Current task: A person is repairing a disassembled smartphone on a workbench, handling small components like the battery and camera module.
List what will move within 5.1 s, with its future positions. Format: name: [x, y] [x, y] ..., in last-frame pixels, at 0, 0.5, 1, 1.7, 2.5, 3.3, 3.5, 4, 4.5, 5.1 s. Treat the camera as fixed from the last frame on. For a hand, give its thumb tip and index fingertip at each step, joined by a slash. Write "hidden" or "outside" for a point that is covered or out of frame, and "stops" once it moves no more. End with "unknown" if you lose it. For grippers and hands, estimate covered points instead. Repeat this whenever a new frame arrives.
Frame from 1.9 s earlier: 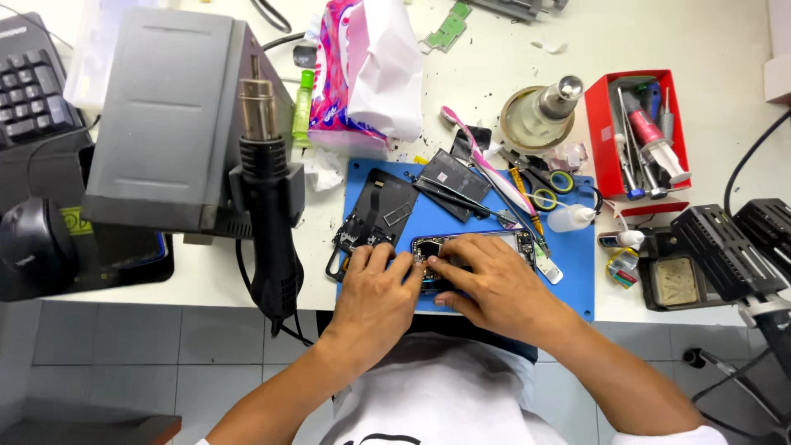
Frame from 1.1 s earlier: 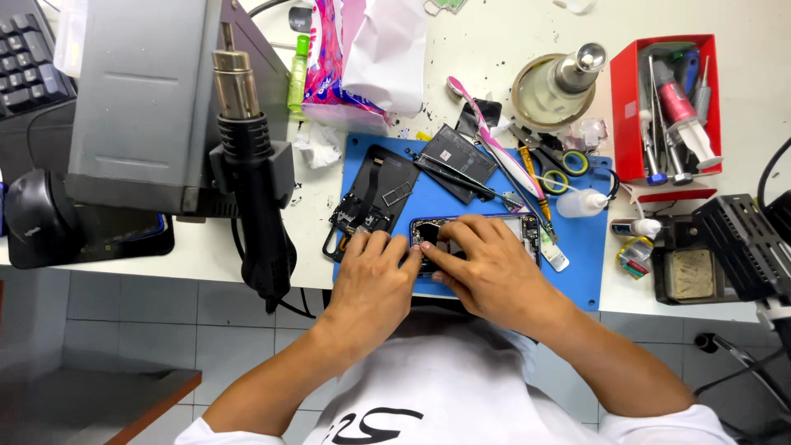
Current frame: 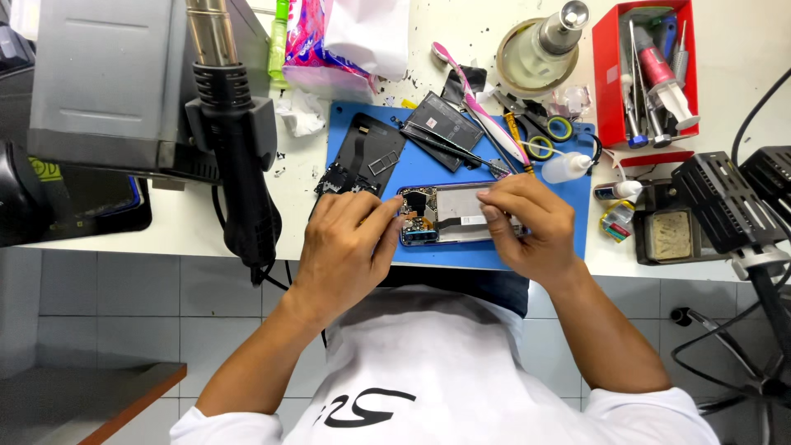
black phone battery: [441, 131] [441, 131] [441, 131] [440, 133] [458, 103] [515, 87] [526, 106] [486, 128] [464, 166] [443, 158]
blue metal tweezers: [447, 145] [447, 145] [447, 145] [447, 145] [439, 166] [450, 141] [447, 153] [445, 161] hidden hidden
left hand: [398, 217]/[402, 208] [419, 228]/[404, 230] [429, 218]/[427, 211] [418, 221]/[416, 212] [450, 180]/[444, 150] [436, 161]/[423, 166] [393, 168]/[419, 152] [434, 163]/[433, 156] [428, 177]/[436, 143] [424, 173]/[427, 148]
right hand: [486, 204]/[478, 199] [449, 224]/[451, 210] [453, 201]/[460, 169] [437, 170]/[444, 113] [446, 144]/[479, 64] [494, 132]/[568, 35] [541, 136]/[543, 71] [511, 138]/[492, 117] [470, 172]/[457, 156] [437, 189]/[458, 121]

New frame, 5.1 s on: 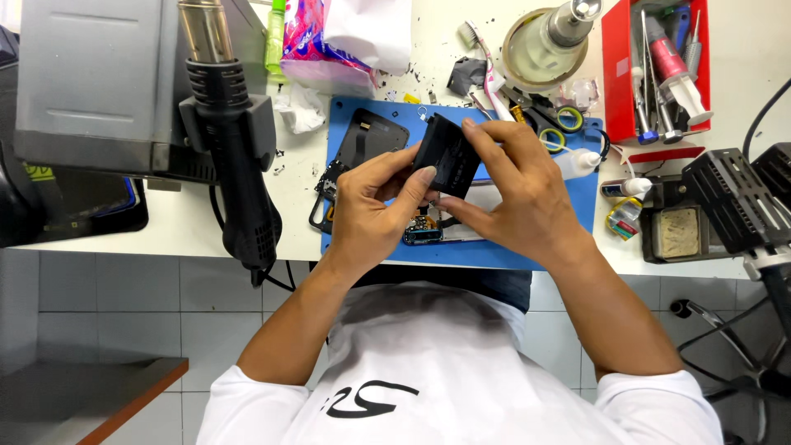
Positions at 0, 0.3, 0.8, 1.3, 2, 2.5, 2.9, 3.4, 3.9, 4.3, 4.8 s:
opened smartphone body: [463, 214] [463, 214] [463, 214] [463, 214] [463, 214] [482, 211] [480, 208] [473, 212] [468, 210] stops
black phone battery: [446, 157] [451, 166] [449, 198] [432, 208] [451, 211] [478, 212] stops
left hand: [426, 172]/[429, 146] [437, 190]/[430, 158] [451, 234]/[433, 171] [432, 240]/[421, 164] [452, 241]/[445, 172] [470, 240]/[476, 184] [472, 241]/[477, 176] [474, 255]/[466, 160] [450, 235]/[436, 179] [451, 240]/[445, 189] [439, 230]/[433, 195]
right hand: [439, 187]/[462, 118] [444, 192]/[455, 129] [455, 228]/[448, 157] [472, 242]/[459, 181] [512, 199]/[501, 160] [513, 201]/[502, 169] [488, 236]/[490, 202] [478, 240]/[475, 193] [479, 237]/[473, 204] [482, 236]/[475, 205] [473, 235]/[468, 209]

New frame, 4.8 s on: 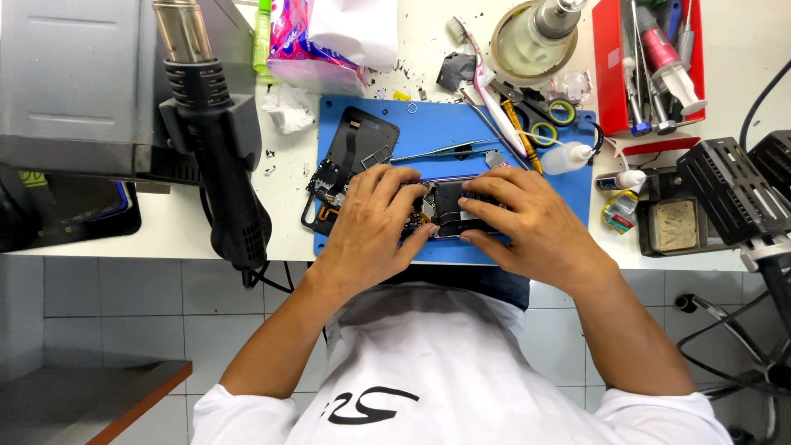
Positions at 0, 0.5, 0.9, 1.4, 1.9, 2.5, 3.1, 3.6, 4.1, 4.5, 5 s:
left hand: [431, 227]/[424, 192] [428, 222]/[434, 195] [436, 226]/[437, 205] [444, 231]/[439, 206] [474, 244]/[476, 219] [425, 218]/[455, 178] [401, 221]/[427, 203] [406, 233]/[424, 228] [406, 230]/[431, 225] [409, 230]/[430, 228] [411, 236]/[424, 231]
right hand: [465, 231]/[459, 206] [481, 223]/[494, 196] [473, 232]/[486, 205] [465, 245]/[470, 212] [511, 220]/[499, 169] [508, 215]/[483, 171] [469, 217]/[452, 198] [454, 230]/[443, 222] [451, 230]/[442, 222] [452, 231]/[443, 222] [444, 240]/[437, 221]

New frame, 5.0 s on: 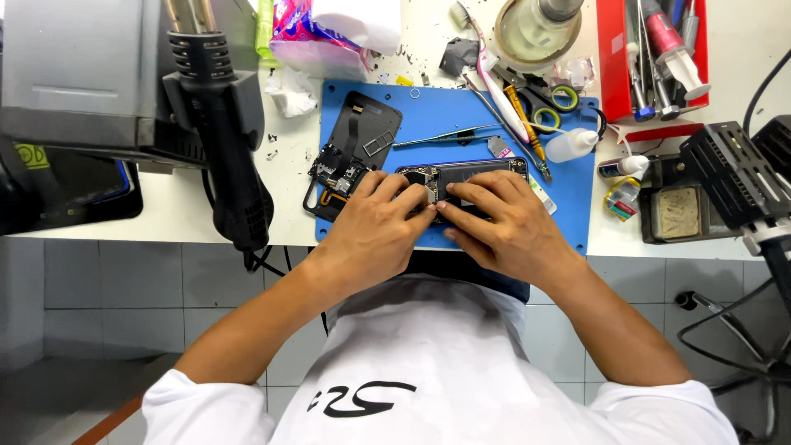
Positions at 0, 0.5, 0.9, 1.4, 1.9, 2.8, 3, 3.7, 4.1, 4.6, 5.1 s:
black flex ribbon cable: [352, 137] [352, 137] [352, 137] [352, 137] [354, 143] [434, 141] [433, 144] [438, 137] [463, 166] [460, 184] [464, 185]
left hand: [415, 221]/[428, 216] [415, 222]/[421, 217] [411, 225]/[420, 218] [355, 165]/[346, 148] [347, 174]/[344, 159] [404, 168]/[399, 130] [401, 166]/[396, 129] [403, 166]/[413, 156] [438, 168]/[451, 168] [417, 178]/[424, 168] [415, 201]/[432, 184]
right hand: [447, 225]/[440, 206] [437, 230]/[433, 207] [432, 237]/[429, 204] [440, 227]/[438, 190] [400, 179]/[394, 151] [432, 140]/[422, 144] [435, 139]/[424, 146] [447, 137]/[437, 144] [471, 177]/[465, 168] [480, 187]/[469, 188] [478, 186]/[468, 187]

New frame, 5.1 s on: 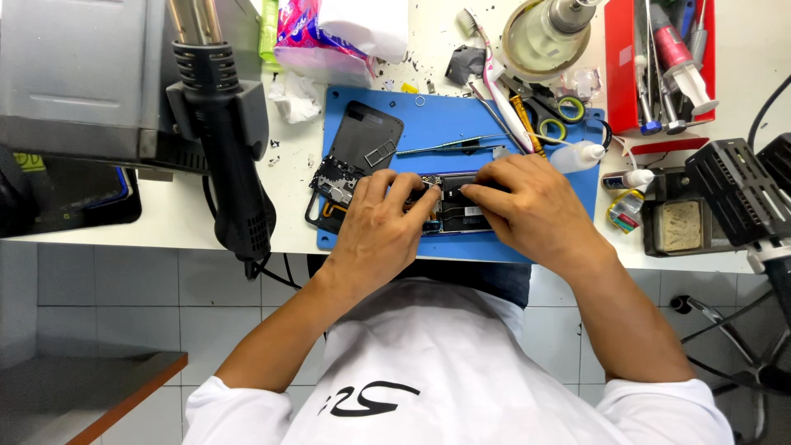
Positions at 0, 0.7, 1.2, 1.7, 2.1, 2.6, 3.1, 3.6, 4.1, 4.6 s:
left hand: [417, 210]/[435, 193] [412, 197]/[440, 181] [427, 188]/[435, 185] [436, 181]/[436, 183] [422, 196]/[423, 195] [422, 207]/[429, 202] [414, 207]/[431, 198] [415, 210]/[435, 196] [414, 216]/[436, 198] [414, 219]/[435, 197]
right hand: [481, 196]/[472, 196] [483, 197]/[473, 197] [481, 197]/[472, 196] [479, 195]/[471, 196] [477, 192]/[467, 194] [478, 192]/[466, 194] [479, 194]/[465, 193] [477, 194]/[463, 192] [477, 189]/[463, 187] [496, 188]/[482, 177]

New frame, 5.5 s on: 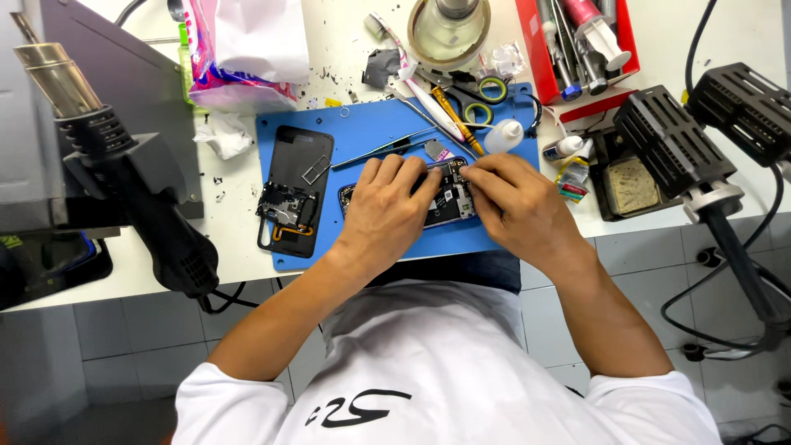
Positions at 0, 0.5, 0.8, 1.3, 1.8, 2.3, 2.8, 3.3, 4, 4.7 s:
left hand: [433, 180]/[436, 175] [431, 178]/[432, 177] [428, 178]/[428, 180] [432, 181]/[432, 181] [429, 180]/[436, 177] [428, 183]/[434, 181] [427, 182]/[437, 180] [433, 193]/[445, 185] [435, 200]/[440, 188] [437, 208]/[440, 191]
right hand: [474, 181]/[458, 173] [472, 187]/[457, 180] [471, 189]/[456, 181] [475, 192]/[455, 180] [473, 189]/[462, 178] [471, 189]/[461, 177] [475, 193]/[457, 181] [475, 192]/[457, 180] [476, 192]/[457, 175] [472, 200]/[457, 185]

